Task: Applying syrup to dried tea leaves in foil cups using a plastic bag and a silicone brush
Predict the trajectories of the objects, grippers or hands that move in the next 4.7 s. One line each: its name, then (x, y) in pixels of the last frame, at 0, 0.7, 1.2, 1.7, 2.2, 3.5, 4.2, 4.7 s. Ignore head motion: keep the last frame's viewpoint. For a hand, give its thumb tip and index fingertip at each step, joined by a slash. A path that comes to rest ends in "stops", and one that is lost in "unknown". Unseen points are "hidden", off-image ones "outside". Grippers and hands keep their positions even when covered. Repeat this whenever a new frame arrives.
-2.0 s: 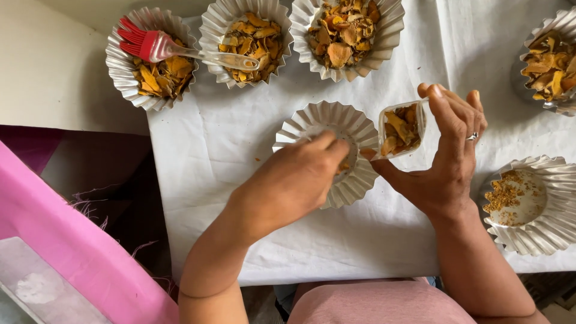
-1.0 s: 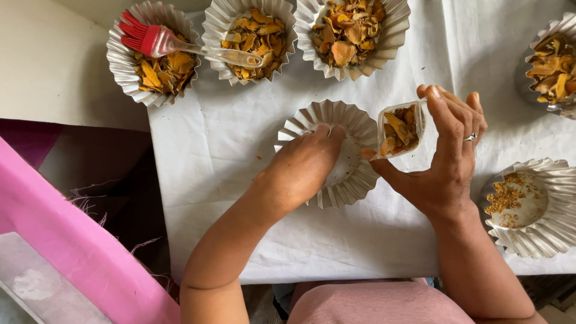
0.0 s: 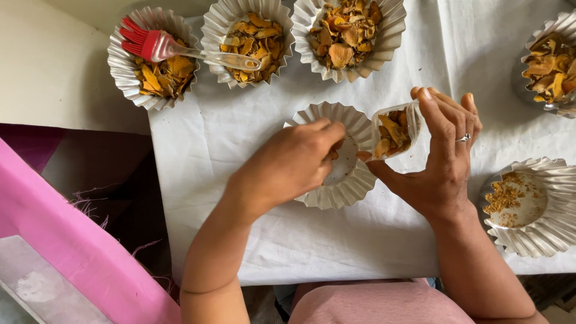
clear plastic bag of dried slices: (394, 132) (384, 138) (381, 138) (386, 136) (385, 137) (381, 137) (407, 174) (357, 165)
left hand: (321, 160)/(330, 152) (351, 149)/(379, 135) (359, 155)/(354, 159) (278, 176)/(294, 164) (299, 161)/(311, 166) (343, 152)/(350, 153) (392, 201)/(397, 172) (343, 198)/(351, 162)
right hand: (361, 151)/(421, 101) (367, 145)/(401, 106) (366, 147)/(399, 107) (355, 154)/(413, 102) (361, 154)/(410, 104) (359, 156)/(406, 103) (374, 179)/(459, 141) (393, 162)/(370, 139)

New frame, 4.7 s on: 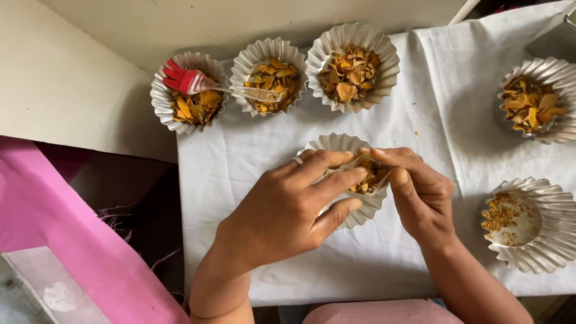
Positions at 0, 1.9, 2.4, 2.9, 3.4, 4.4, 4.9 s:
clear plastic bag of dried slices: (367, 176) (562, 214) (536, 211) outside outside outside outside
fluted foil cup with many crumbs: (527, 224) (527, 224) (527, 224) outside outside outside outside
left hand: (357, 201)/(363, 171) (292, 168)/(276, 165) (293, 167)/(279, 155) (291, 164)/(276, 158) (286, 167)/(273, 156) (287, 179)/(278, 158) (291, 181)/(282, 161)
right hand: (396, 174)/(376, 156) outside/(566, 183) (560, 189)/(561, 158) (549, 228)/(561, 193) (523, 216)/(551, 190) unknown

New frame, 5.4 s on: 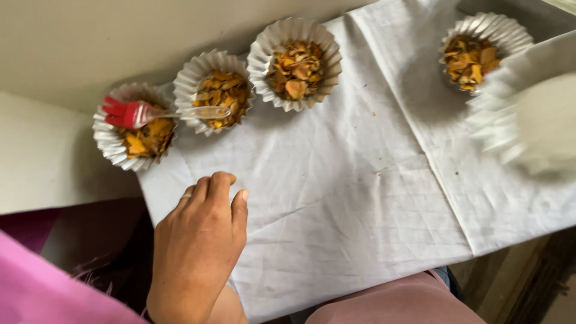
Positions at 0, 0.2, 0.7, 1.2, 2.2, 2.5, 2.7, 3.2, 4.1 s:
fluted foil cup of dried slices: (483, 52) (483, 52) (483, 52) (481, 52) (308, 162) (258, 175) (263, 179) (260, 174) (260, 174)
clean fluted foil cup: hidden (354, 162) (306, 178) (306, 178) (306, 178) (355, 174) (348, 160) (338, 148) (338, 148)
left hand: (243, 199)/(230, 188) (216, 200)/(219, 171) (238, 190)/(230, 177) (241, 190)/(233, 183) (267, 175)/(258, 151) (222, 188)/(220, 179) (231, 187)/(231, 182) (217, 184)/(210, 173) (169, 173)/(141, 163)

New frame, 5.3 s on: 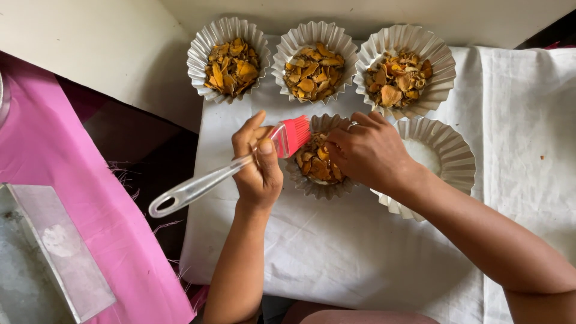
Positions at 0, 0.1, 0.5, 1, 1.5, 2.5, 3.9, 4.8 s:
red silicone brush with clear handle: (236, 166) (240, 177) (254, 206) (256, 187) (252, 186) (265, 191) (284, 184) (268, 179)
round dried orange slice: hidden hidden (348, 149) (420, 161) stops
dried orange slice: hidden hidden hidden hidden hidden (367, 142) (446, 182) (446, 182)
left hand: (267, 144)/(262, 117) (267, 155)/(267, 133) (284, 170)/(291, 157) (279, 156)/(277, 142) (278, 155)/(281, 143) (293, 164)/(293, 148) (310, 158)/(310, 146) (294, 152)/(291, 139)
right hand: (328, 145)/(339, 145) (333, 144)/(337, 144) (362, 145)/(356, 151) (398, 165)/(400, 154) (319, 174)/(337, 168) (381, 150)/(376, 152) (373, 149)/(364, 139) (344, 152)/(348, 157)

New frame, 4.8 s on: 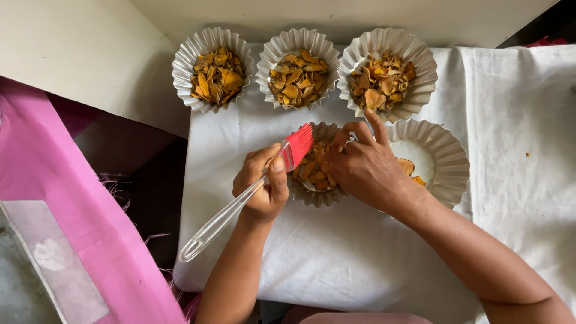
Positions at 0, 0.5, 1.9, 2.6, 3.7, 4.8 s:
red silicone brush with clear handle: (252, 189) (250, 198) (251, 213) (248, 200) (257, 211) (257, 197)
left hand: (277, 161)/(274, 148) (272, 171)/(272, 156) (268, 206)/(265, 178) (267, 176)/(262, 159) (281, 192)/(278, 171) (282, 171)/(284, 157)
right hand: (330, 158)/(334, 162) (342, 154)/(339, 150) (336, 159)/(328, 157) (376, 168)/(382, 150) (339, 159)/(339, 152) (384, 161)/(390, 155)

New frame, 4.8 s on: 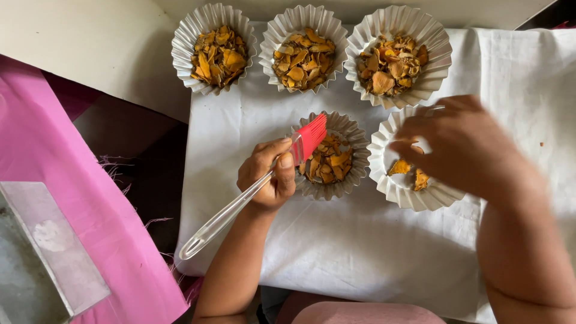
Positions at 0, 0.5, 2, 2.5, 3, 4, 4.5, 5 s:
red silicone brush with clear handle: (258, 184) (260, 185) (265, 188) (276, 206) (252, 191) (258, 181) (257, 188) (269, 228)
dried orange slice: hidden hidden hidden (356, 146) (395, 143) hidden hidden hidden
left hand: (285, 157)/(286, 143) (286, 158)/(290, 144) (289, 165)/(290, 146) (303, 184)/(305, 162) (277, 165)/(271, 146) (280, 156)/(280, 139) (278, 164)/(281, 144) (292, 214)/(297, 190)
right hand: (391, 149)/(397, 143) (344, 150)/(352, 150) (340, 164)/(348, 153) (360, 150)/(351, 142) (407, 149)/(398, 140) (343, 149)/(347, 150) (354, 143)/(352, 140) (358, 147)/(350, 147)

